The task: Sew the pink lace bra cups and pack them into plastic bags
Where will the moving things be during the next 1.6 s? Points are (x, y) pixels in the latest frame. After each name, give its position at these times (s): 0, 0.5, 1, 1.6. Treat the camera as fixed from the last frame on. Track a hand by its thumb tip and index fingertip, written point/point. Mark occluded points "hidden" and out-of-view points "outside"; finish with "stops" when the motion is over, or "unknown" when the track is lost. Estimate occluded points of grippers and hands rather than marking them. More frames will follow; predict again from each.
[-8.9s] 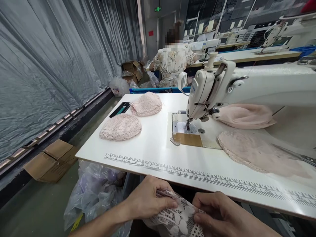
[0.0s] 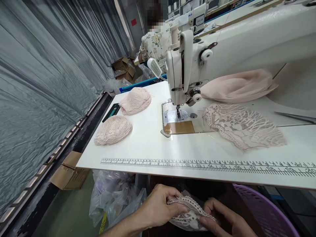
pink lace bra cup with mesh lining: (190, 213) (189, 215) (187, 219) (192, 227)
left hand: (188, 209)/(186, 207) (185, 207)/(185, 211) (188, 216)/(187, 219) (194, 229)/(191, 225)

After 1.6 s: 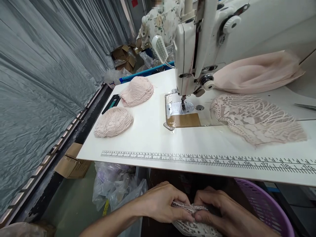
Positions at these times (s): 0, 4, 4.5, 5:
pink lace bra cup with mesh lining: (194, 220) (159, 106) (160, 103) (158, 107)
flat pink lace panels: (254, 119) (254, 119) (231, 125) hidden
left hand: (196, 222)/(192, 218) (183, 111)/(182, 113) (187, 111)/(187, 110) (186, 117)/(184, 112)

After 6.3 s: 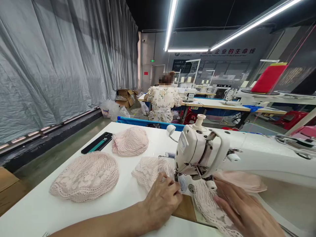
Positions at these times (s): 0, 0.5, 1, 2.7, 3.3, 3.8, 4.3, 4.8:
flat pink lace panels: (215, 207) (215, 211) (216, 216) (228, 192) stops
left hand: (177, 196)/(175, 198) (177, 194)/(174, 197) (177, 194)/(174, 199) (180, 193)/(182, 192) stops

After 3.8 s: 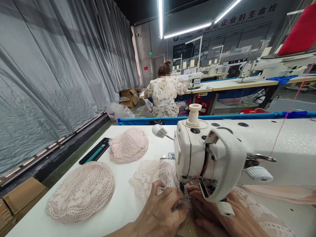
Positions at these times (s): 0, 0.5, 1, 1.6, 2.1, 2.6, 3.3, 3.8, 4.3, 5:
right hand: (200, 211)/(191, 193) (199, 212)/(190, 196) (198, 212)/(189, 194) (199, 214)/(192, 196) (199, 216)/(189, 197) (198, 219)/(189, 197) (199, 214)/(190, 196) (198, 215)/(191, 195) (197, 213)/(189, 195) (200, 214)/(189, 196)

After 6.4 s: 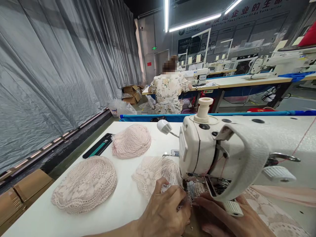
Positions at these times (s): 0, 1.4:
left hand: (189, 208)/(189, 206) (193, 215)/(190, 206)
right hand: (204, 215)/(194, 204) (206, 209)/(194, 204)

